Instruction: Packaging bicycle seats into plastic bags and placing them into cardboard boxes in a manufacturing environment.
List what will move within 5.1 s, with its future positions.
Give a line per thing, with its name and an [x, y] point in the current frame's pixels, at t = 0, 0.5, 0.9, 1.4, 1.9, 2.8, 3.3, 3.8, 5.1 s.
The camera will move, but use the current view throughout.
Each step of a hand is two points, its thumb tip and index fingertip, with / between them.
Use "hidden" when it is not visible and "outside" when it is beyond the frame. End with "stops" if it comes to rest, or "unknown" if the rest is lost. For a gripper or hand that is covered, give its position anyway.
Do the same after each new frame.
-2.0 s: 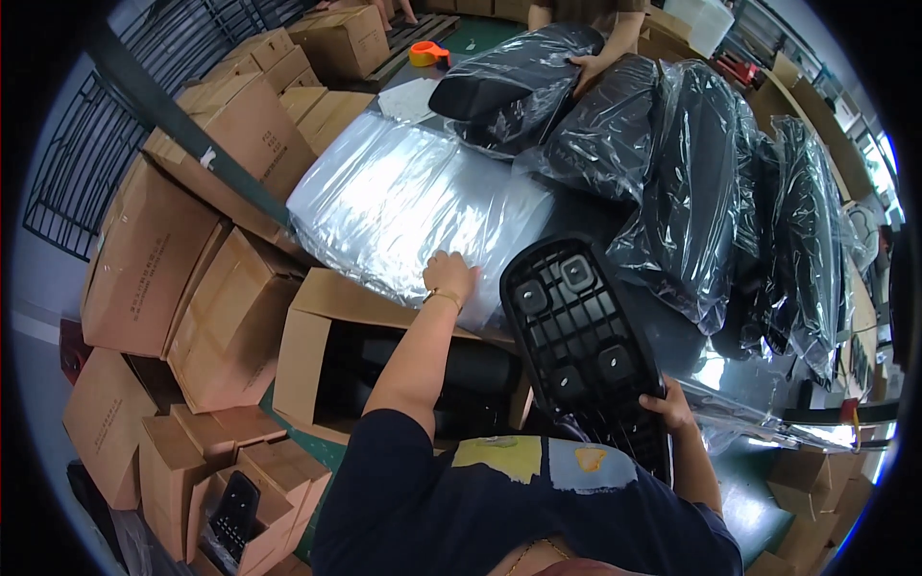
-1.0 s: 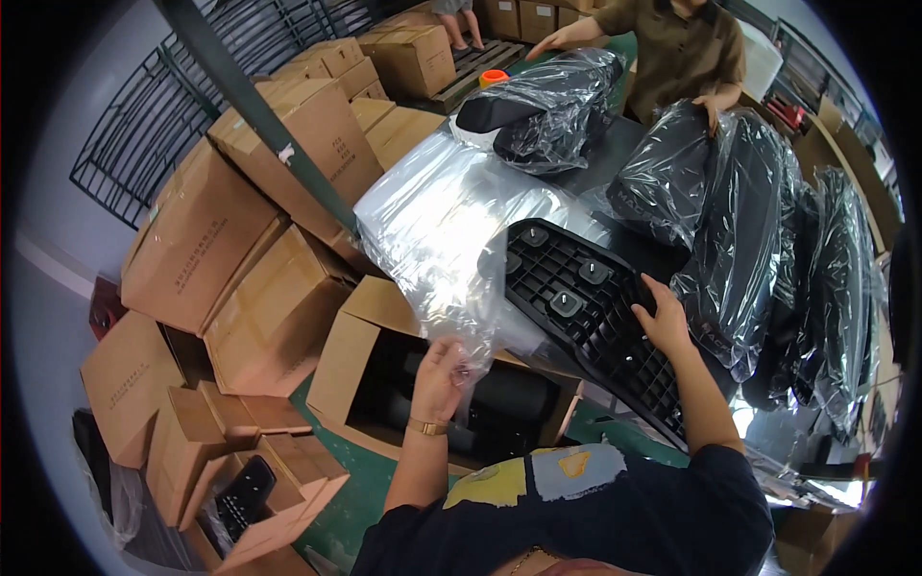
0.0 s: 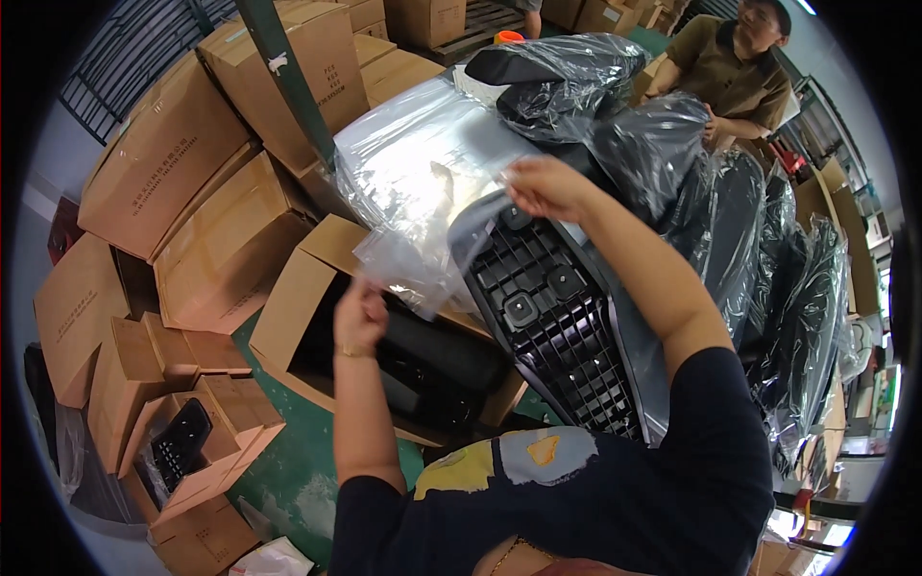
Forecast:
black bicycle seat: [555, 324] [555, 324] [548, 290] [521, 265] [506, 279] [601, 199] [693, 207] [654, 154] [654, 154]
clear plastic bag: [432, 230] [471, 199] [478, 199] [509, 185] [525, 244] [611, 206] [693, 190] [660, 142] [660, 142]
black bicycle seat: hidden hidden hidden hidden hidden hidden hidden [421, 344] [384, 347]
left hand: [361, 271]/[366, 277] [461, 247]/[458, 252] [468, 246]/[453, 238] [453, 258]/[445, 238] [479, 362]/[479, 368] [594, 510]/[581, 495] [639, 270]/[617, 271] [418, 391]/[413, 400] [390, 346]/[383, 357]
right hand: [509, 171]/[506, 175] [532, 196]/[530, 193] [536, 179]/[544, 182] [571, 229]/[565, 233] [515, 425]/[513, 406] [538, 411]/[544, 387] [633, 277]/[632, 270] [577, 288]/[577, 281] [574, 309]/[577, 310]

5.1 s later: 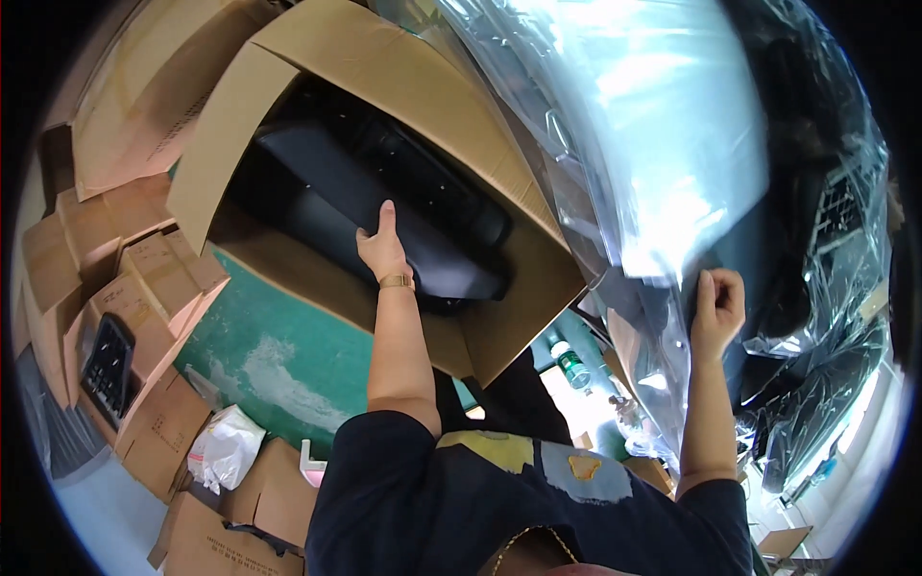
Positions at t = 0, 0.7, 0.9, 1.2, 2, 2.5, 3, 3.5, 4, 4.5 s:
black bicycle seat: [382, 216] [497, 446] [540, 480] [599, 474] [668, 361] [671, 340] [669, 347] [652, 350] [655, 334] [650, 330]
clear plastic bag: hidden hidden hidden hidden [651, 7] [679, 16] [647, 10] [652, 3] outside outside
left hand: [386, 204]/[371, 215] [438, 419]/[415, 422] [492, 465]/[502, 465] [555, 499]/[558, 492] [665, 150]/[651, 129] [678, 120]/[640, 117] [670, 160]/[677, 134] [665, 185]/[688, 157] [650, 140]/[631, 119] [631, 99]/[618, 87]
right hand: [707, 274]/[709, 279] [788, 350]/[735, 301] [743, 370]/[683, 363] [628, 451]/[612, 411] [673, 446]/[673, 417] [679, 432]/[673, 400] [674, 444]/[676, 409] [665, 435]/[662, 404] [671, 433]/[668, 400] [669, 425]/[665, 394]

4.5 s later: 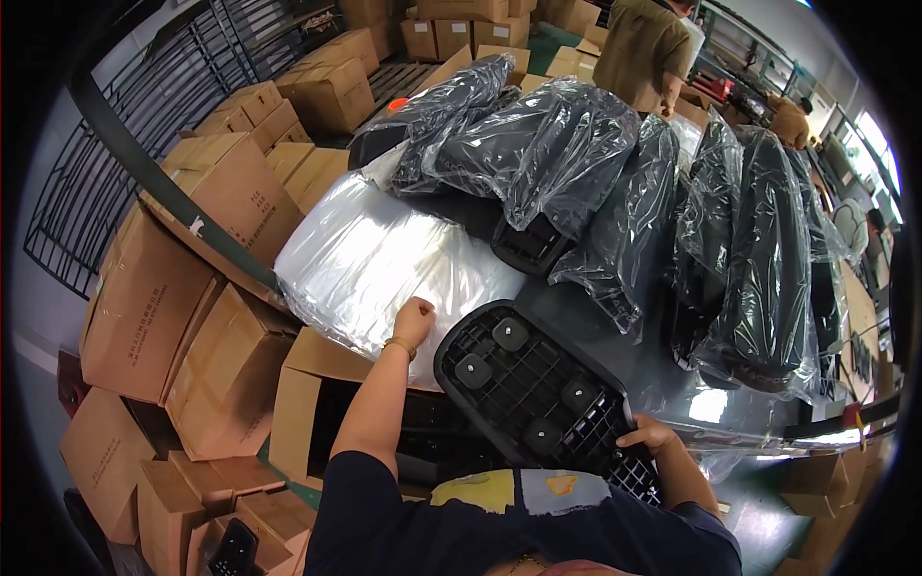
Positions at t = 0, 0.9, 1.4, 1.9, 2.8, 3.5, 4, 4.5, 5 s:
black bicycle seat: [547, 403] [519, 374] [523, 349] [499, 339] [499, 339] [466, 321] [468, 338] [465, 351] [448, 354]
clear plastic bag: [392, 271] [368, 275] [298, 268] [343, 261] [352, 238] [361, 239] [415, 286] [430, 298] [435, 345]
left hand: [432, 310]/[426, 309] [285, 278]/[290, 281] [240, 310]/[239, 313] [376, 294]/[361, 307] [386, 304]/[388, 306] [361, 305]/[357, 299] [398, 346]/[395, 340] [461, 370]/[461, 363] [473, 443]/[486, 411]
right hand: [620, 444]/[609, 428] [594, 388]/[581, 374] [570, 341]/[563, 331] [378, 301]/[364, 256] [437, 244]/[441, 240] [415, 225]/[426, 231] [530, 368]/[533, 357] [540, 455]/[546, 411] [541, 426]/[541, 393]

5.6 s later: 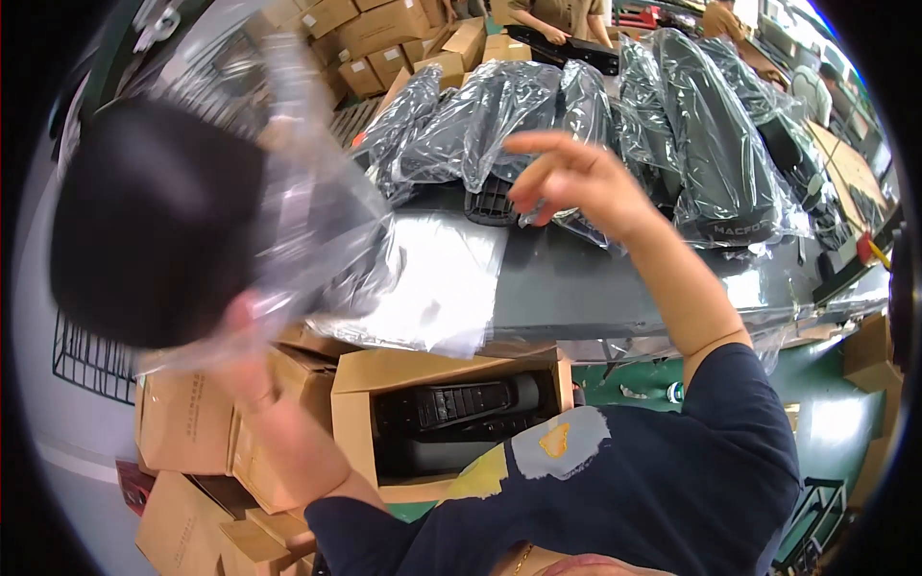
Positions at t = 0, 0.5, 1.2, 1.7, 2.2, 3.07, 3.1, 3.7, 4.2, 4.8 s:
black bicycle seat: [238, 230] [471, 178] [506, 152] stops
clear plastic bag: [310, 223] [469, 210] [505, 173] [518, 172] stops
black bicycle seat: hidden hidden hidden [454, 451] [455, 458] [399, 480] [397, 485] [419, 421] [402, 393] [361, 403]
left hand: [298, 272]/[222, 260] [464, 127]/[429, 87] [458, 280]/[467, 274] [490, 475]/[495, 476] [538, 514]/[543, 513] [462, 511]/[480, 498] [453, 505]/[474, 487] [394, 443]/[409, 409] [378, 426]/[388, 387] [346, 416]/[367, 373]
right hand: [541, 196]/[507, 157] [513, 265]/[506, 206] [530, 109]/[552, 102] [482, 240]/[475, 232] [520, 441]/[529, 425] [434, 487]/[427, 471] [438, 490]/[430, 473] [562, 469]/[538, 433] [553, 420]/[546, 394] [548, 428]/[547, 398]

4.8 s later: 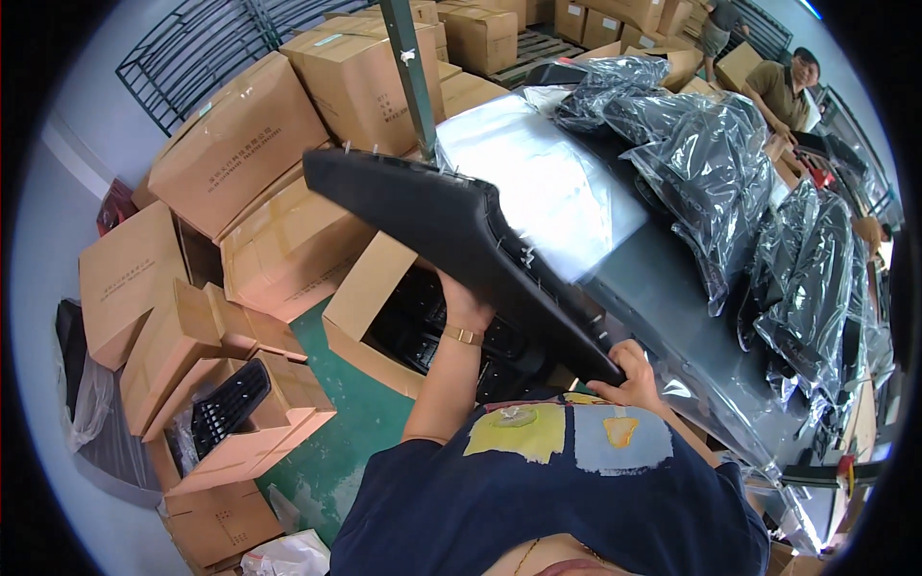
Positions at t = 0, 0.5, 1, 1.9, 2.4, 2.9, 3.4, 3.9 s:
black bicycle seat: [461, 245] [510, 270] [531, 274] [618, 334] [642, 346] [630, 335] [630, 326] [625, 289]
left hand: [433, 246]/[482, 225] [372, 250]/[410, 233] [410, 266]/[436, 236] [554, 287]/[561, 292] [586, 237]/[581, 231] [553, 232]/[545, 234] [536, 183]/[524, 194] [490, 189]/[486, 190]
right hand: [594, 387]/[612, 361] [611, 364]/[619, 353] [642, 359]/[656, 351] [664, 356]/[651, 358] [689, 379]/[677, 382] [681, 362]/[669, 368] [678, 346]/[667, 352] [663, 282]/[657, 285]

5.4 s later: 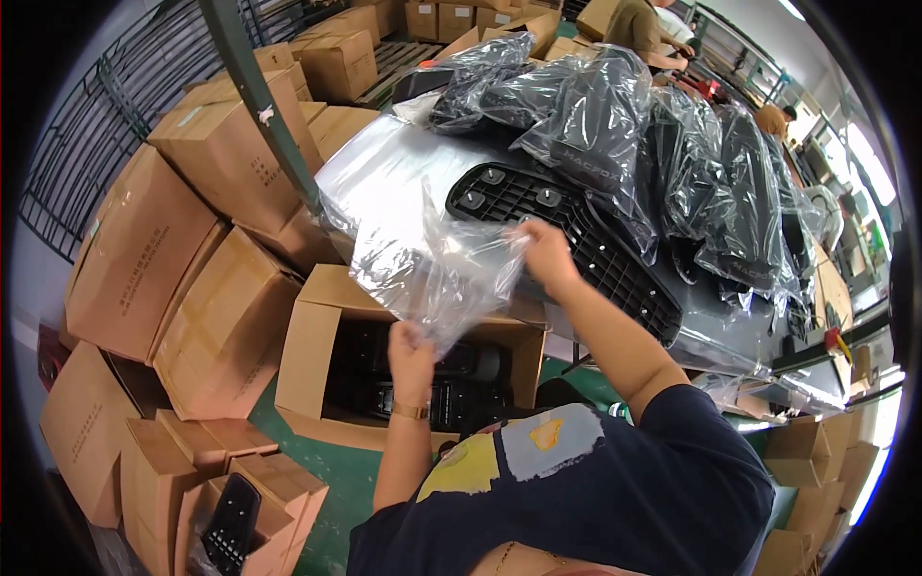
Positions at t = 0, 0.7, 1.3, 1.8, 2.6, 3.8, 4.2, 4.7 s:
black bicycle seat: [569, 252] [569, 252] [569, 252] [517, 225] [542, 279] [519, 247] [558, 174] [643, 123]
clear plastic bag: [447, 274] [345, 115] [415, 179] [408, 168] [426, 194] [499, 162] [616, 158] [666, 115]
left hand: [427, 342]/[416, 333] [408, 219]/[394, 198] [440, 225]/[434, 237] [371, 212]/[365, 218] [405, 244]/[395, 249] [536, 191]/[532, 179] [629, 316]/[649, 290] [572, 130]/[590, 147]
right hand: [506, 248]/[507, 242] [442, 99]/[433, 82] [465, 177]/[474, 179] [449, 156]/[452, 174] [565, 309]/[561, 297] [600, 348]/[587, 322] [605, 320]/[594, 297] [661, 277]/[645, 266]

